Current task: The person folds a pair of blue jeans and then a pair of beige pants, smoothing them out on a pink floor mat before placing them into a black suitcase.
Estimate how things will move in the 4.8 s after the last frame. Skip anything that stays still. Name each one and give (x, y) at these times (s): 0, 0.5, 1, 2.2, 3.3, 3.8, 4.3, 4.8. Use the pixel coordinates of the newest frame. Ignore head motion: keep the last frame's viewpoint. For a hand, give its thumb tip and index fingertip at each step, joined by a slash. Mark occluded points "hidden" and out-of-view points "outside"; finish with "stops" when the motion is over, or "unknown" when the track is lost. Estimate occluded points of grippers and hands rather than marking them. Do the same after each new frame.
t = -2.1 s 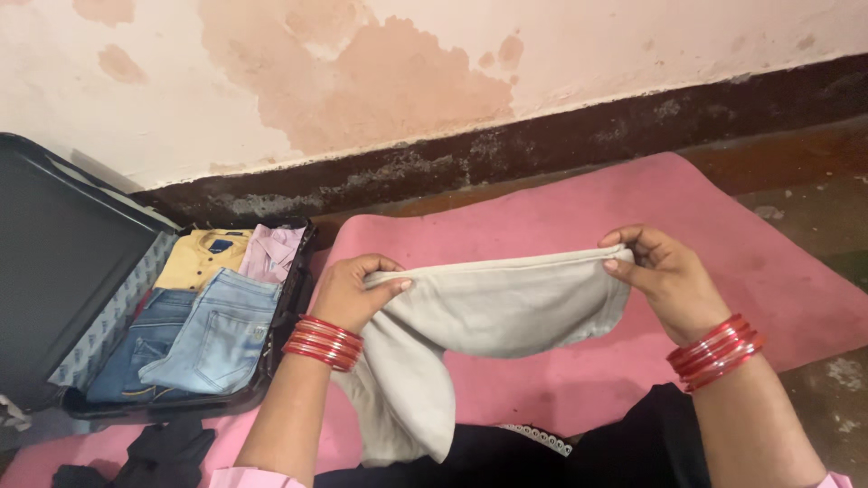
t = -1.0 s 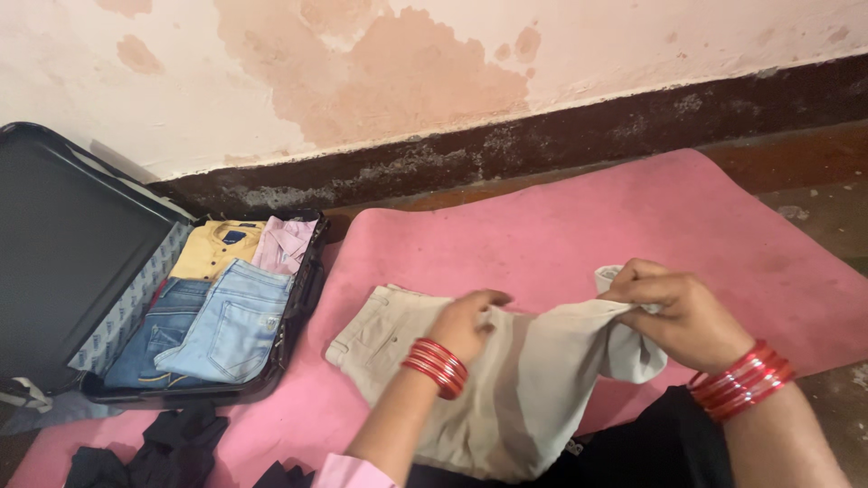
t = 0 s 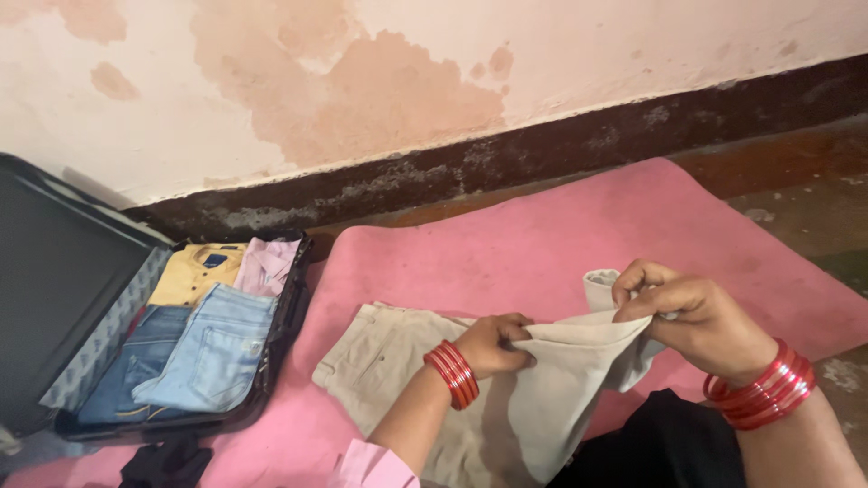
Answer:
beige pants: (522, 386) (504, 377) (445, 307) (500, 346) (511, 305) (502, 333) (481, 322) (481, 322)
left hand: (533, 363)/(532, 356) (446, 374)/(427, 351) (361, 279)/(352, 271) (459, 335)/(437, 309) (326, 313)/(318, 300) (336, 329)/(324, 318) (428, 355)/(404, 322) (418, 358)/(388, 336)
right hand: (638, 331)/(620, 330) (633, 287)/(616, 271) (590, 260)/(601, 240) (546, 264)/(545, 239) (662, 241)/(665, 221) (635, 245)/(647, 224) (481, 335)/(481, 301) (455, 325)/(460, 296)

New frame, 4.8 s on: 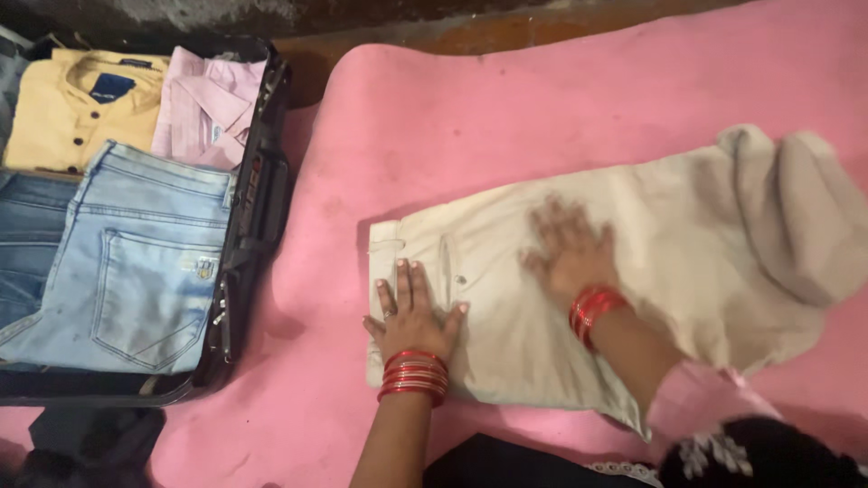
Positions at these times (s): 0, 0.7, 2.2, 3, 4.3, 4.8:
beige pants: (610, 278) (610, 278) (594, 287) (555, 270) stops
left hand: (463, 306)/(413, 262) (470, 313)/(436, 262) (398, 305)/(357, 301) (358, 290)/(299, 244) (422, 298)/(397, 248) (471, 308)/(442, 258)
right hand: (524, 255)/(536, 207) (608, 253)/(636, 210) (636, 245)/(654, 209) (556, 281)/(565, 237) (565, 284)/(577, 235) (564, 332)/(574, 275)

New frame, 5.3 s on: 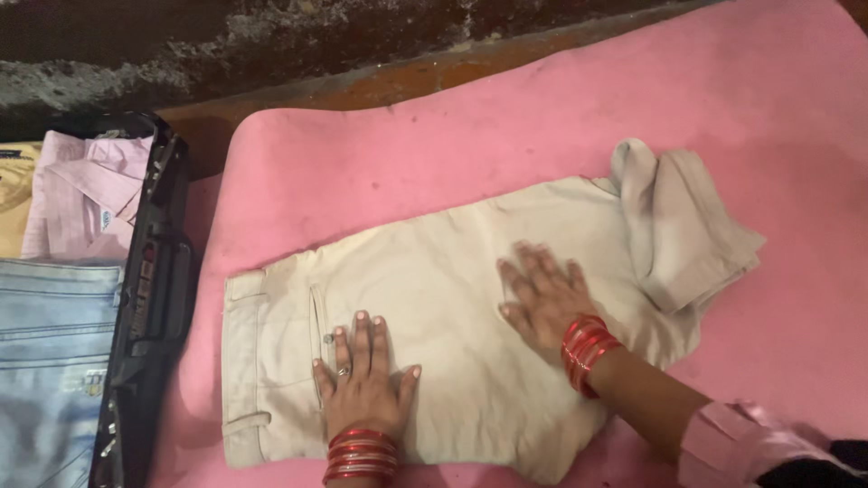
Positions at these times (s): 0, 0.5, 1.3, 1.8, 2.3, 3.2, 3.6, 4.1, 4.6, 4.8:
beige pants: (481, 319) (481, 319) (481, 319) (470, 299) (440, 317) (489, 280) stops
left hand: (414, 370)/(375, 316) (412, 365)/(374, 315) (582, 407)/(576, 349) (397, 387)/(406, 358) (509, 318)/(496, 275) (472, 264)/(458, 227) (449, 259)/(415, 218) (536, 260)/(499, 212) (543, 278)/(505, 216) (503, 255)/(460, 204)
right hand: (514, 297)/(522, 248) (479, 330)/(479, 282) (655, 320)/(672, 315) (631, 326)/(627, 311) (586, 261)/(599, 263) (519, 312)/(507, 275) (615, 250)/(635, 206) (718, 211)/(753, 193) (661, 206)/(656, 181) (582, 261)/(597, 209)

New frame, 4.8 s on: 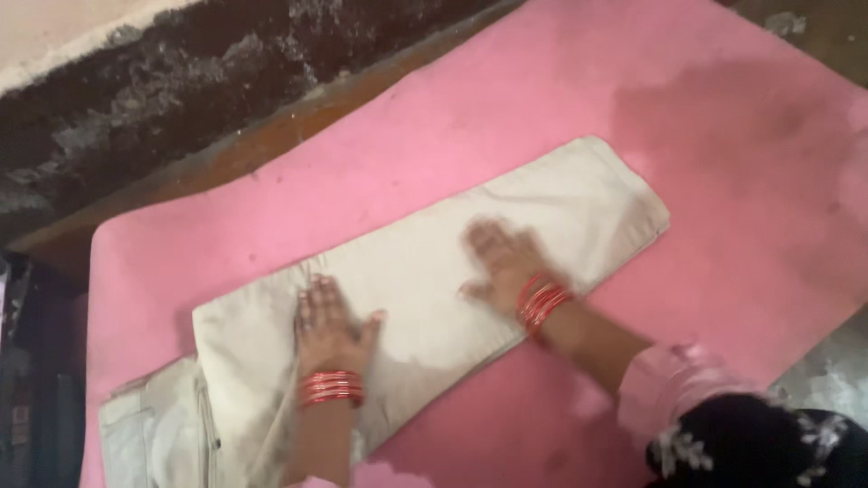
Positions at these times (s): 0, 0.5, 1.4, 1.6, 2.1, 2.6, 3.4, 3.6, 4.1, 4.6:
left hand: (382, 308)/(325, 269) (374, 318)/(333, 276) (369, 322)/(324, 280) (368, 326)/(324, 286) (325, 380)/(282, 339) (322, 380)/(275, 341) (320, 380)/(273, 340) (320, 380)/(275, 338) (405, 299)/(364, 258) (399, 298)/(357, 258)
right hand: (467, 288)/(472, 231) (430, 302)/(424, 243) (513, 261)/(535, 203) (552, 231)/(581, 182) (466, 297)/(466, 252) (357, 413)/(332, 361) (399, 316)/(394, 259) (486, 243)/(503, 193) (452, 295)/(452, 236) (534, 237)/(551, 181)

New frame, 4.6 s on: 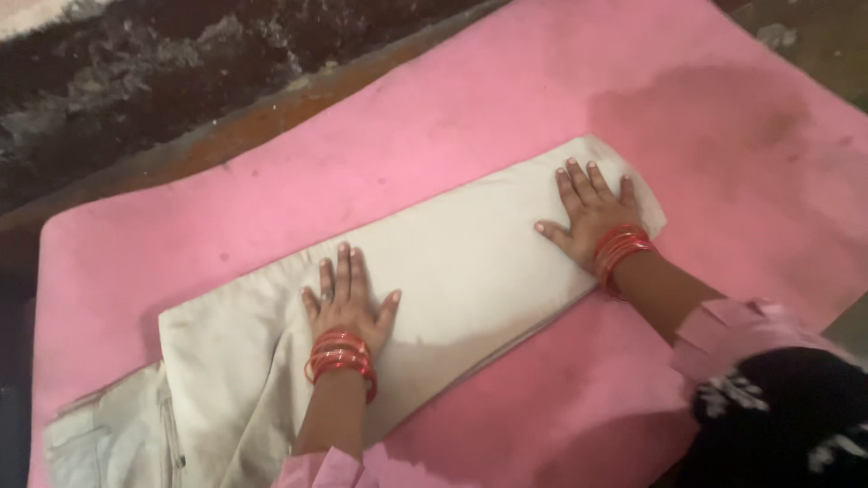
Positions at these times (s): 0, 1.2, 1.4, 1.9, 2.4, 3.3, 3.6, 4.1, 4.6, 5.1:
beige pants: (359, 332) (359, 332) (359, 332) (357, 336) (384, 407) outside outside hidden hidden hidden
left hand: (395, 293)/(351, 249) (359, 420)/(331, 368) (333, 433)/(321, 400) (347, 433)/(343, 394) outside/(493, 440) outside/(153, 475) outside/(169, 402) unknown
right hand: (538, 234)/(558, 176) (535, 294)/(546, 240) (511, 398)/(504, 327) (487, 422)/(492, 352) (495, 364)/(483, 351) unknown

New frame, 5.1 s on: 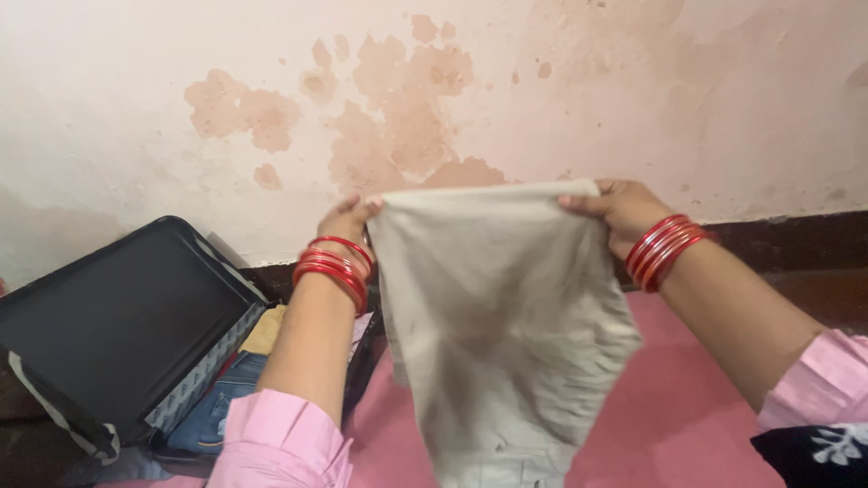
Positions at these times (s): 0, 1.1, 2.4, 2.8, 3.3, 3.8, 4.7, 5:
beige pants: (502, 325) (512, 317) (518, 318) (507, 338) (514, 347) (535, 310) (506, 396) (500, 347)
left hand: (379, 201)/(361, 193) (400, 216)/(369, 185) (404, 226)/(396, 206) (496, 227)/(491, 205) (459, 356)/(448, 343) (423, 361)/(404, 337) (395, 363)/(390, 325) (401, 329)/(398, 315)
right hand: (562, 199)/(559, 198) (568, 198)/(568, 176) (598, 213)/(605, 194) (489, 235)/(489, 201) (486, 216)/(489, 199) (550, 176)/(556, 164) (644, 296)/(646, 276) (621, 289)/(620, 275)

